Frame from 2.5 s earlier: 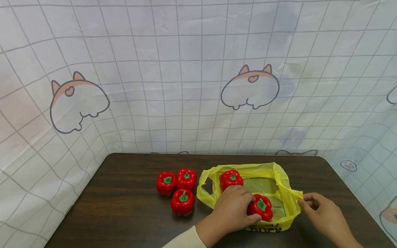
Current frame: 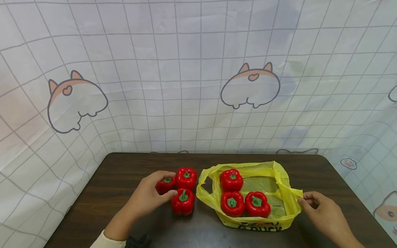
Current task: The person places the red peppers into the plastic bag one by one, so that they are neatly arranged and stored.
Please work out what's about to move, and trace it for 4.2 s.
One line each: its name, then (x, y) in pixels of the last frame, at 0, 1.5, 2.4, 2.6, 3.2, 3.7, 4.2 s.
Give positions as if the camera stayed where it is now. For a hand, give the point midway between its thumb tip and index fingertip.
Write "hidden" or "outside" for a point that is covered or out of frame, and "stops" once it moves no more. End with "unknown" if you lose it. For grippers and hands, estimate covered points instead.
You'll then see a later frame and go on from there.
red bell pepper: (165, 185) (166, 182) (164, 177) (164, 172) (178, 162) (196, 161) (213, 160)
left hand: (176, 181) (167, 178) (165, 173) (165, 169) (177, 160) (194, 159) (211, 158)

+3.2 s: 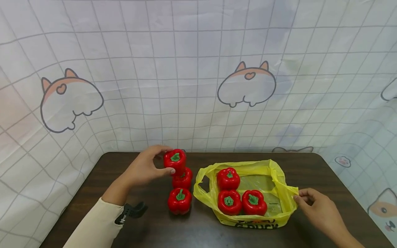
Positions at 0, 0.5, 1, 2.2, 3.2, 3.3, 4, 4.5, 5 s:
red bell pepper: (175, 161) (193, 160) (210, 159) (244, 166) (250, 175) (250, 175) (251, 178) (252, 179) (252, 182)
left hand: (174, 159) (191, 158) (208, 157) (240, 163) (248, 172) (248, 172) (248, 176) (250, 177) (248, 180)

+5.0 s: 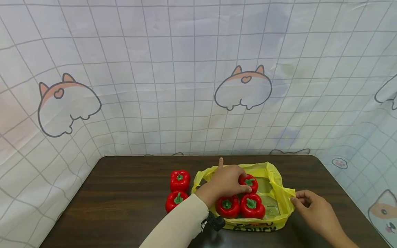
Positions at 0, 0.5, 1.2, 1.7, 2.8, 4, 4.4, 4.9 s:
red bell pepper: (176, 201) (176, 201) (176, 201) (176, 201) (176, 201) (177, 205) (179, 210) (179, 212)
left hand: (246, 183) (243, 175) (229, 169) (212, 170) (177, 189) (175, 202) (176, 205) (177, 207)

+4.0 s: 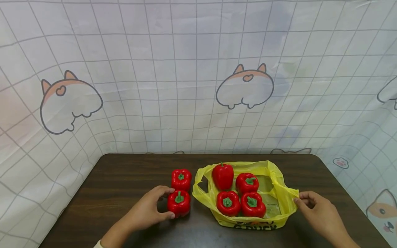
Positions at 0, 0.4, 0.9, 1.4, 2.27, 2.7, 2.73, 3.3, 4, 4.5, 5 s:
red bell pepper: (179, 203) (180, 207) (181, 209) (191, 205) (217, 199) (228, 195) (229, 195) (245, 192) (262, 191) (271, 191) (275, 193)
left hand: (176, 200) (177, 203) (178, 205) (187, 202) (212, 196) (223, 192) (224, 192) (239, 190) (255, 188) (264, 188) (269, 190)

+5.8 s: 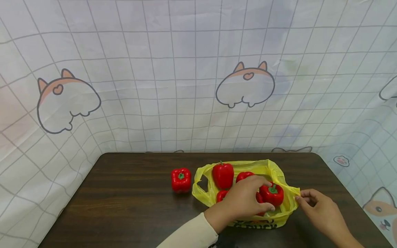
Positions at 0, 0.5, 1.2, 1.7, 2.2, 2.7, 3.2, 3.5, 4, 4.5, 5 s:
red bell pepper: (181, 180) (181, 180) (181, 180) (181, 180) (181, 180) (181, 180) (181, 179) (180, 169) (191, 160) (213, 156) (231, 158)
left hand: (269, 194) (254, 188) (216, 173) (194, 170) (180, 172) (178, 176) (178, 174) (176, 165) (185, 157) (206, 153) (223, 154)

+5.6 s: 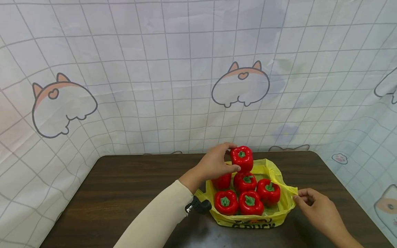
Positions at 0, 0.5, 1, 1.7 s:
red bell pepper: (242, 158) (252, 160) (258, 162) (260, 168)
left hand: (236, 157) (246, 158) (252, 160) (254, 162)

